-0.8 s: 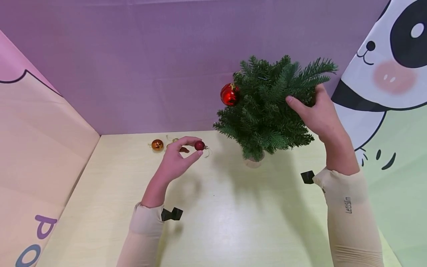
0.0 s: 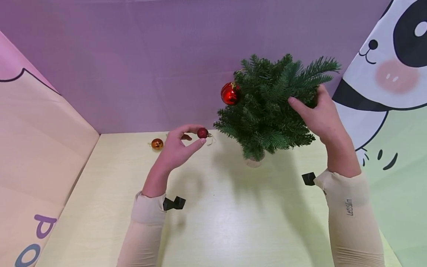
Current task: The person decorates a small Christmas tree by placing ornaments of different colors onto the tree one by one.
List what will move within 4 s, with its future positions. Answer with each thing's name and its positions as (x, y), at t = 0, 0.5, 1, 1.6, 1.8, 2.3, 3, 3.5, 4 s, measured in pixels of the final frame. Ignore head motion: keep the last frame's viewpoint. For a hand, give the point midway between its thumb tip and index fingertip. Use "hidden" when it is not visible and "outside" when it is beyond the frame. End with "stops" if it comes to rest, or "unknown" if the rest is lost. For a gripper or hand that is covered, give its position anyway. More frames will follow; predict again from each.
small dark red ball ornament: (203, 133) (205, 128) (208, 125) (216, 117) (219, 115) (220, 113) (226, 113) stops
left hand: (200, 135) (201, 130) (205, 127) (213, 120) (216, 118) (217, 115) (222, 116) stops

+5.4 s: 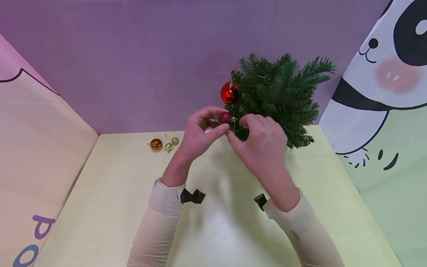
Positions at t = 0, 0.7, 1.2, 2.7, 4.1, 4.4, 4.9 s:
small dark red ball ornament: (225, 118) (222, 120) (222, 124) hidden (237, 127) stops
left hand: (221, 120) (218, 122) (218, 127) (231, 127) (231, 112) stops
right hand: (229, 127) (235, 122) (231, 125) (232, 123) (237, 112) stops

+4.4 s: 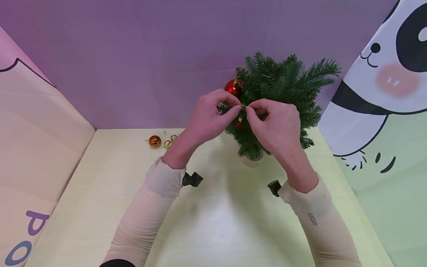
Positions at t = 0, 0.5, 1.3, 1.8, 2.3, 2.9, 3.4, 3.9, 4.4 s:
left hand: (234, 108) (235, 107) (235, 111) (231, 113) (224, 117) (209, 123) (196, 128) (183, 134) (168, 146)
right hand: (241, 109) (242, 109) (243, 112) (249, 111) (278, 111) (311, 92) (314, 83) (302, 87) (298, 92)

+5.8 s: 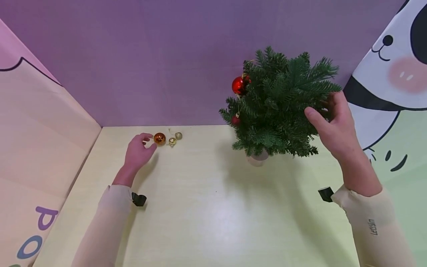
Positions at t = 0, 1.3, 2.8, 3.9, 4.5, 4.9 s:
shiny copper ball ornament: (159, 139) (159, 138) (154, 138) (157, 146) (161, 154) (166, 161)
left hand: (150, 140) (154, 138) (153, 139) (157, 146) (161, 153) (165, 160)
right hand: (303, 96) (304, 104) (305, 105) (306, 107) (307, 109) (307, 111)

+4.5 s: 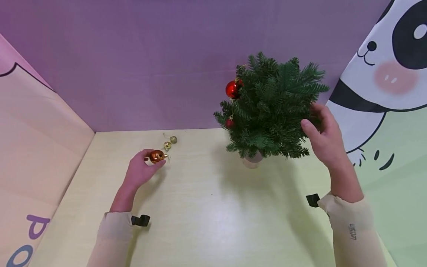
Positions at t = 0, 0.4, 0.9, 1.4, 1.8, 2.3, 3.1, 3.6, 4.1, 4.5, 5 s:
shiny copper ball ornament: (157, 156) (161, 164) (169, 177) (177, 184) (184, 186) (193, 187) (210, 181) (213, 177) (219, 175) (223, 173) (227, 168)
left hand: (156, 156) (161, 162) (168, 177) (176, 184) (184, 186) (192, 186) (210, 182) (214, 178) (219, 176) (222, 174) (226, 168)
right hand: (298, 112) (297, 113) (294, 113) (293, 115) (292, 116) (292, 116) (291, 117) (291, 120) (295, 122) (303, 123) (308, 147)

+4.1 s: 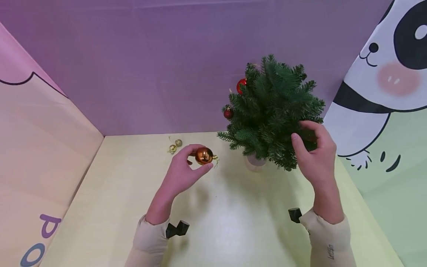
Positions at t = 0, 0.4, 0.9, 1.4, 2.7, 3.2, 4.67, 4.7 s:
shiny copper ball ornament: (204, 156) (206, 154) (210, 151) (212, 143) (221, 142) (217, 142) (232, 171) (235, 173)
left hand: (203, 156) (206, 155) (210, 151) (212, 144) (221, 143) (217, 143) (224, 155) (224, 155)
right hand: (289, 130) (293, 131) (280, 151) (242, 164) (226, 150) (230, 150) (225, 154) (225, 154)

